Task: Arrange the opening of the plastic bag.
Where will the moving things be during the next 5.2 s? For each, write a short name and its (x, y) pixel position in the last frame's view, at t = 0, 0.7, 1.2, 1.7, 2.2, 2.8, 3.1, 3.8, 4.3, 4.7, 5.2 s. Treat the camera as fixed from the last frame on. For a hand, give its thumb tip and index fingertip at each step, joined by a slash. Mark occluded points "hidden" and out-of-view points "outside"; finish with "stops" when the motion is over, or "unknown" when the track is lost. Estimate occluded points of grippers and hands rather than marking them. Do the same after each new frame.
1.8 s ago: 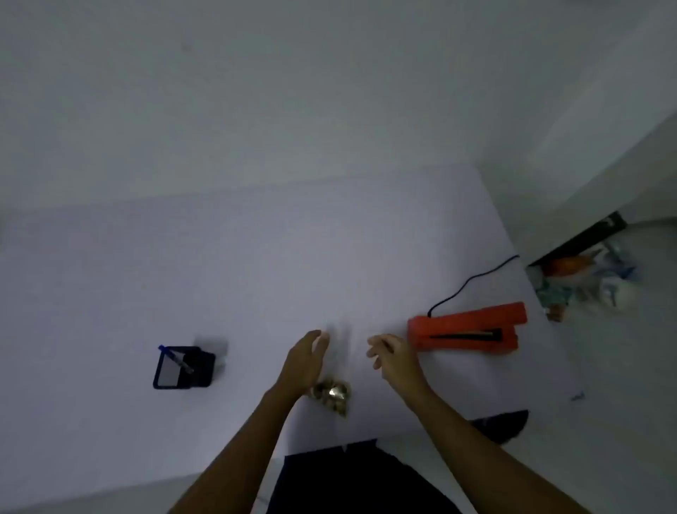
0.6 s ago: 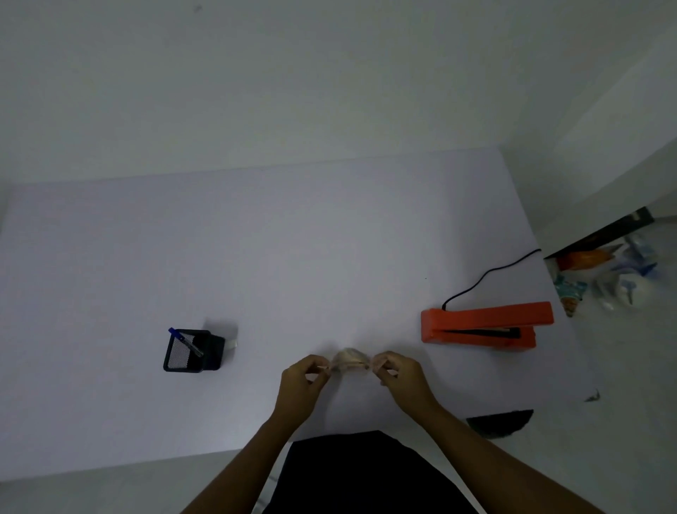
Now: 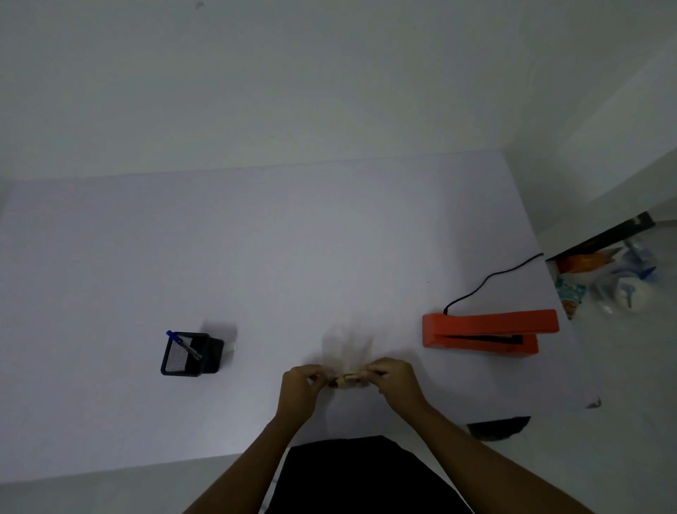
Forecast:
clear plastic bag of nuts: (348, 369) (341, 369) (343, 370) (344, 355) (339, 366) (341, 353) (339, 364) (340, 353) (338, 354) (343, 354) (344, 356)
left hand: (330, 377)/(336, 375) (324, 366)/(317, 381) (320, 377)/(325, 373) (372, 393)/(350, 370) (386, 401)/(355, 361) (385, 398)/(357, 364) (387, 398)/(356, 360) (382, 410)/(356, 364) (384, 412)/(353, 363) (383, 407)/(357, 364) (380, 403)/(357, 364)
right hand: (363, 376)/(357, 374) (361, 369)/(365, 378) (357, 369)/(370, 382) (379, 340)/(373, 358) (345, 337)/(336, 355) (358, 293)/(347, 307) (332, 331)/(321, 350) (341, 286)/(328, 303) (360, 332)/(343, 353) (375, 294)/(360, 313) (375, 326)/(375, 319)

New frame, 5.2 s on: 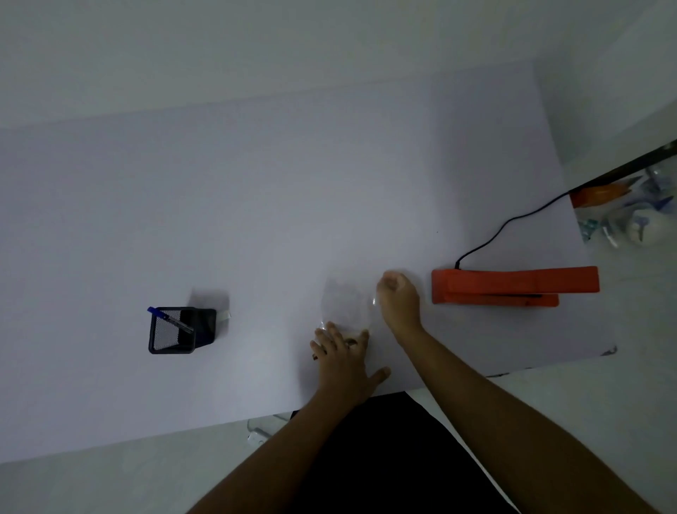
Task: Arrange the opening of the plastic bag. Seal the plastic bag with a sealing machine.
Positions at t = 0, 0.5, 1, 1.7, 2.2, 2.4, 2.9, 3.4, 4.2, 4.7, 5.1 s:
clear plastic bag of nuts: (348, 320) (346, 315) (339, 337) (376, 344) (492, 356) (507, 348) stops
left hand: (389, 367)/(363, 326) (389, 367)/(363, 327) (333, 304)/(319, 286) (376, 312)/(378, 322) (489, 320)/(484, 331) (494, 316)/(492, 328) (492, 315)/(491, 321) (495, 316)/(495, 326) (489, 319)/(489, 327) stops
right hand: (380, 285)/(380, 278) (358, 293)/(358, 297) (354, 298)/(352, 301) (406, 320)/(401, 330) (518, 325)/(511, 331) (530, 315)/(523, 319) (526, 315)/(520, 319) (531, 315)/(523, 322) (629, 267)/(606, 285) (602, 273)/(602, 278) (597, 280)/(591, 284)

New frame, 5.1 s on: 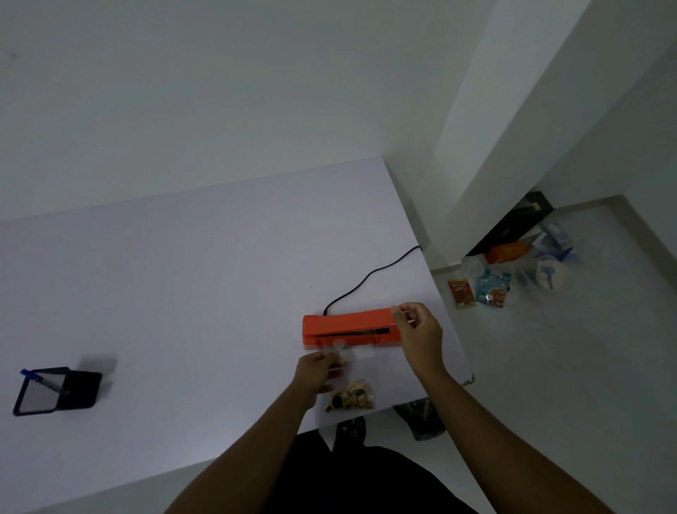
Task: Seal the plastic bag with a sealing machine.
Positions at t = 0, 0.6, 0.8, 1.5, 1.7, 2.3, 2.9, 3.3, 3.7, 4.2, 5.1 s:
clear plastic bag of nuts: (351, 380) (352, 380) (351, 379) (351, 378) (351, 378) (351, 379) (351, 382) (351, 382) (350, 381) (356, 360) (325, 369)
left hand: (336, 353)/(340, 359) (337, 353)/(340, 360) (337, 352)/(340, 360) (337, 351)/(339, 357) (337, 350)/(339, 357) (337, 351)/(340, 359) (336, 356)/(340, 361) (336, 357)/(341, 361) (335, 353)/(338, 358) (342, 337)/(348, 346) (300, 360)/(312, 371)
right hand: (396, 307)/(397, 312) (399, 314)/(400, 320) (398, 318)/(399, 327) (397, 319)/(398, 333) (397, 319)/(399, 335) (397, 319)/(399, 334) (380, 303)/(386, 321) (306, 294)/(314, 305) (387, 310)/(384, 305) (394, 343)/(403, 323) (362, 381)/(337, 364)

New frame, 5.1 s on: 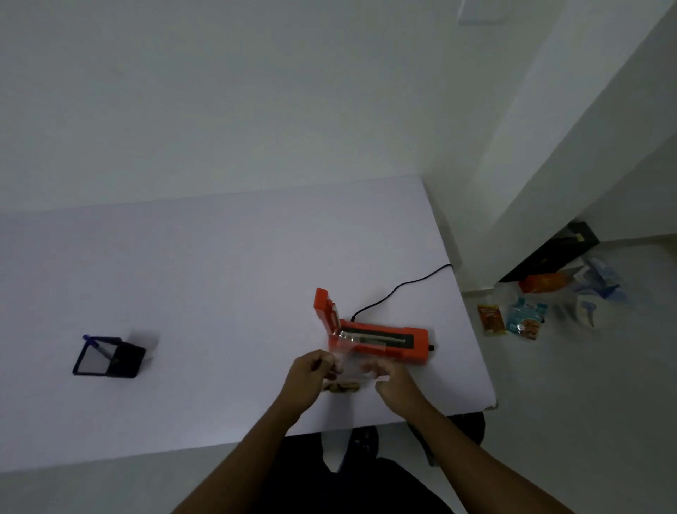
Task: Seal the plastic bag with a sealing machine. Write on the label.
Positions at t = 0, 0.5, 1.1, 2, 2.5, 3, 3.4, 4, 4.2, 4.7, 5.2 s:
clear plastic bag of nuts: (349, 371) (250, 378) (220, 335) stops
black mesh pen holder: (110, 357) (110, 357) (110, 357) (102, 358) (111, 363) (97, 323) (95, 318) (81, 314) stops
blue marker pen: (99, 348) (99, 348) (99, 348) (99, 348) (88, 350) (89, 308) (112, 307) (97, 306) (94, 304) (205, 296) (144, 330)
small blue pen cap: (87, 338) (87, 338) (87, 338) (90, 340) (91, 341) (108, 279) (95, 303) (86, 325) (84, 326) hidden hidden
left hand: (327, 359)/(336, 371) (213, 363)/(226, 363) (182, 343)/(186, 335) (64, 326)/(61, 336) (82, 361)/(77, 377) (65, 331)/(52, 348) (65, 318)/(56, 334) (66, 313)/(51, 340) (67, 308)/(50, 336) (25, 307)/(25, 329) (88, 355)/(86, 362)
right hand: (383, 388)/(361, 369) (260, 379)/(255, 385) (216, 328)/(218, 327) (107, 338)/(111, 343) (92, 350)/(101, 355) (94, 293)/(102, 286) (103, 293)/(92, 307) (107, 293)/(85, 316) (105, 293)/(85, 310) (205, 289)/(192, 298) (147, 311)/(126, 336)

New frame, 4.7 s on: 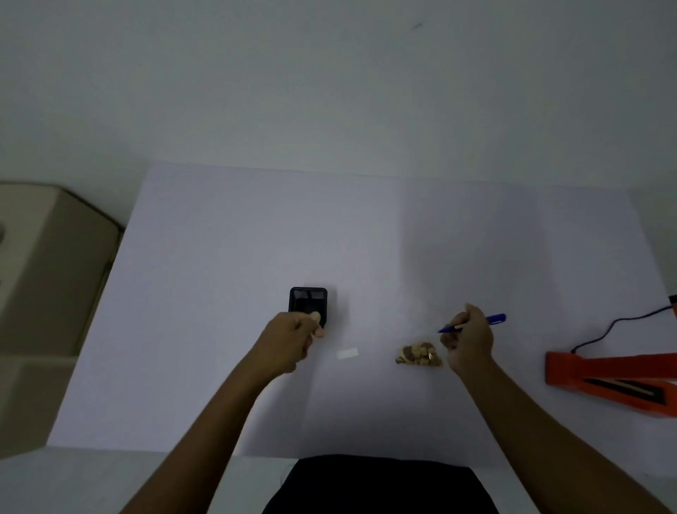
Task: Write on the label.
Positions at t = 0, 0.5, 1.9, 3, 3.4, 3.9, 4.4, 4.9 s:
blue marker pen: (473, 323) (391, 345) (383, 345) (371, 344) (371, 349) (368, 358) (364, 362) (360, 341)
left hand: (316, 315)/(318, 341) (301, 354)/(299, 361) (335, 368)/(332, 363) (341, 358)/(341, 349) (345, 357)/(345, 346) (346, 357)/(346, 356) (346, 344)/(345, 366) (343, 353)/(347, 363)
right hand: (461, 312)/(463, 324) (385, 323)/(373, 350) (374, 328)/(361, 344) (355, 339)/(353, 344) (360, 349)/(355, 344) (359, 359)/(354, 348) (361, 356)/(354, 349) (343, 328)/(341, 344)

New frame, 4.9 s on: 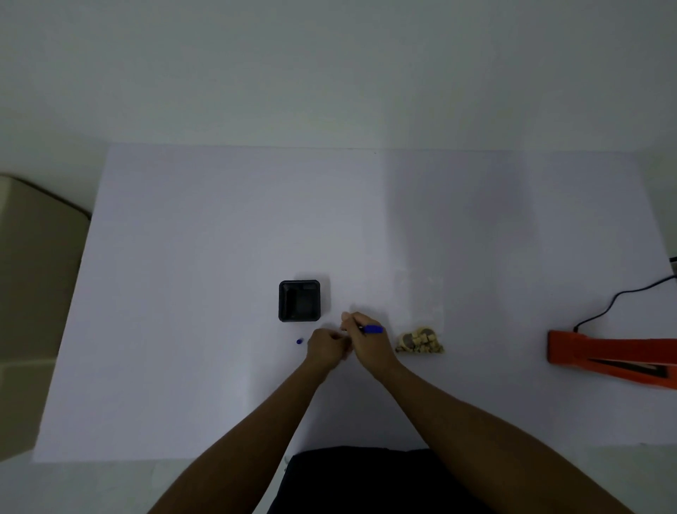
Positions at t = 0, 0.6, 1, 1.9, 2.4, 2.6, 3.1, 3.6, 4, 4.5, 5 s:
left hand: (346, 340)/(351, 351) (338, 344)/(333, 350) stops
right hand: (346, 315)/(344, 332) (346, 333)/(349, 349) (349, 332)/(352, 350) (350, 333)/(354, 349) (352, 332)/(357, 349) (353, 332)/(358, 349) (354, 331)/(359, 350) (350, 333)/(354, 351) stops

